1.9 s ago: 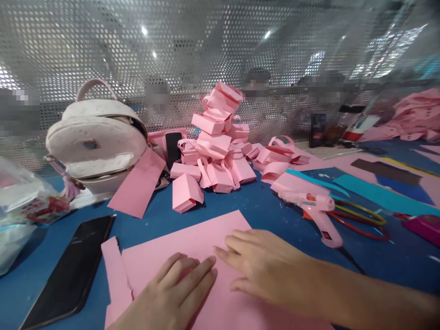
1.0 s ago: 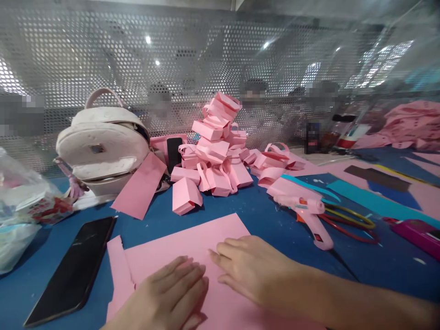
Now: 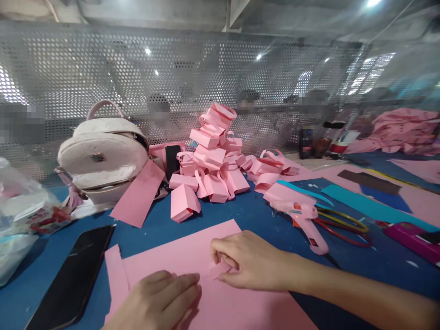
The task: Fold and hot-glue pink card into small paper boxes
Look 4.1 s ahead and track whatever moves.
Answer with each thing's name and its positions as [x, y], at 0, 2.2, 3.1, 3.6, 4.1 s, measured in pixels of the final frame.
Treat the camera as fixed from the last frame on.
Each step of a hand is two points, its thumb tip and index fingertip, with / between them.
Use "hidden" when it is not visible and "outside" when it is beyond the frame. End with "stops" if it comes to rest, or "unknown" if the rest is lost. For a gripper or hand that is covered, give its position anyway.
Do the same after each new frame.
pink hot glue gun: [300, 214] [295, 229] [231, 250] stops
narrow pink card strip: [216, 271] [205, 256] [200, 264] stops
left hand: [191, 300]/[202, 289] [189, 312]/[207, 289] stops
right hand: [223, 278]/[220, 266] [300, 245]/[288, 243] [241, 269]/[247, 276] [239, 268]/[249, 277] [239, 265]/[246, 271]

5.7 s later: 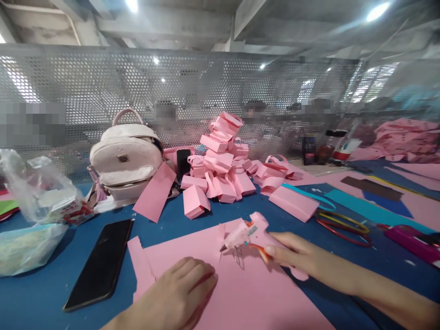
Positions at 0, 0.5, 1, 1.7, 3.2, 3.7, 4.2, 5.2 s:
pink hot glue gun: [253, 235] [291, 208] [293, 211] [297, 215] stops
narrow pink card strip: [217, 251] [218, 248] [218, 249] [217, 249] [219, 254] [223, 263] [222, 265] [221, 269]
left hand: [207, 291]/[224, 280] [210, 291]/[224, 279] [207, 295]/[223, 281] [201, 277]/[216, 269] [199, 284]/[219, 270] [210, 293]/[223, 280] [209, 286]/[221, 280] [208, 288]/[221, 281]
right hand: [261, 242]/[264, 261] [289, 216]/[295, 225] unknown

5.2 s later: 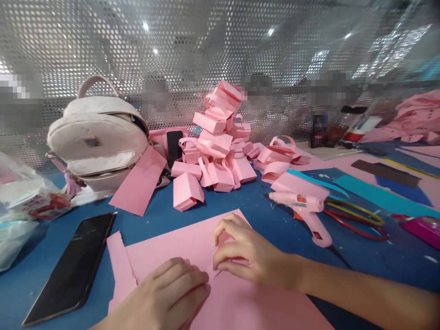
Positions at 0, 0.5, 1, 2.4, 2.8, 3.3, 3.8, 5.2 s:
narrow pink card strip: [212, 273] [212, 273] [207, 275] [215, 288] [212, 280] [215, 266] [208, 261] [203, 253]
left hand: [195, 298]/[212, 287] [196, 299]/[212, 287] [154, 275]/[168, 294] [196, 203]/[206, 184] [196, 238]/[198, 238] [203, 280]/[202, 275] [201, 266]/[196, 266] [180, 237]/[175, 252]
right hand: [217, 265]/[216, 272] [217, 265]/[217, 271] [228, 251]/[222, 264] [233, 263]/[222, 270] [219, 284]/[215, 259] [221, 269]/[221, 259] [218, 258]/[219, 252] [220, 242]/[224, 252]

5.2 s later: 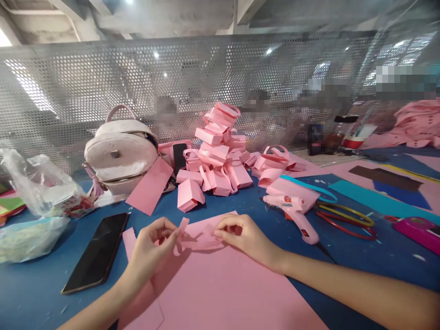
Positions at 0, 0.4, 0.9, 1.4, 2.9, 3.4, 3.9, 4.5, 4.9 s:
narrow pink card strip: [199, 241] [199, 235] [198, 234] [203, 247] [200, 251] [201, 252] [197, 229] [190, 217] [197, 229]
left hand: [181, 227]/[177, 240] [176, 221]/[172, 231] [177, 227]/[175, 229] [189, 254]/[194, 255] [186, 248]/[189, 247] [191, 247]/[191, 247] [171, 228]/[169, 225] [184, 212]/[181, 214] [199, 200]/[191, 203]
right hand: [214, 232]/[218, 242] [216, 225]/[226, 232] [217, 230]/[224, 234] [211, 241]/[213, 242] [214, 251]/[216, 253] [214, 256]/[217, 258] [214, 222]/[219, 228] [192, 227]/[190, 214] [188, 218]/[183, 211]

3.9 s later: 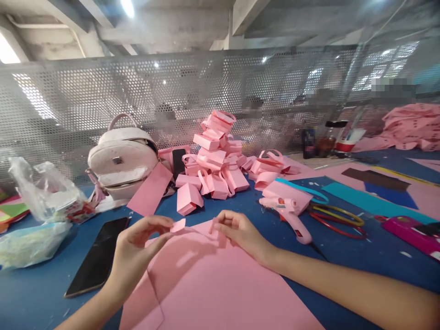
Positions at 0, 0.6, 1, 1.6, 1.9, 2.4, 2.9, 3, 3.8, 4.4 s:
narrow pink card strip: [195, 230] [188, 218] [194, 228] [205, 237] [208, 228] [229, 229] [223, 212] [203, 222] [176, 229] [182, 228]
small pink paper box: [188, 199] [188, 199] [188, 199] [188, 199] [187, 203] [189, 184] [184, 251] [189, 265] [189, 272] [188, 267]
left hand: [171, 229]/[169, 226] [183, 213]/[180, 215] [196, 202]/[189, 205] [198, 204]/[188, 201] [194, 196]/[194, 191] [194, 188]/[193, 180] [176, 215]/[172, 221] [182, 228]/[176, 233] [179, 224]/[172, 233] [174, 222]/[175, 224]
right hand: [211, 223]/[216, 229] [190, 227]/[188, 215] [186, 218]/[181, 212] [199, 214]/[195, 220] [202, 209]/[202, 218] [218, 209]/[216, 214] [205, 201]/[204, 203] [192, 217]/[193, 217] [178, 232]/[184, 238] [186, 228]/[183, 235]

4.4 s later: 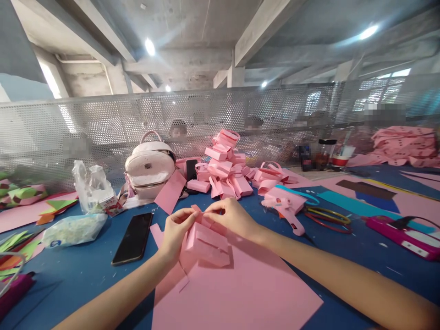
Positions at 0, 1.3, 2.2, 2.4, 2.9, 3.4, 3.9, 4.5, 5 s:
narrow pink card strip: [202, 214] [209, 210] [210, 210] [211, 210] [205, 215] [204, 216] [205, 213] [204, 214] [206, 209]
small pink paper box: [208, 242] [209, 241] [210, 241] [210, 241] [211, 240] [209, 241] [208, 241] [209, 236] [184, 225]
left hand: [196, 210]/[196, 213] [196, 211]/[196, 214] [191, 201]/[194, 212] [195, 207]/[196, 212] [202, 212]/[198, 215] [206, 216]/[202, 221] [205, 219]/[197, 224] [205, 217]/[200, 218] [183, 201]/[186, 204]
right hand: [205, 213]/[203, 219] [202, 213]/[201, 213] [203, 213]/[202, 214] [204, 213]/[203, 214] [206, 206]/[205, 216] [206, 206]/[206, 216] [203, 210]/[203, 217] [203, 207]/[201, 209] [211, 201]/[205, 204]

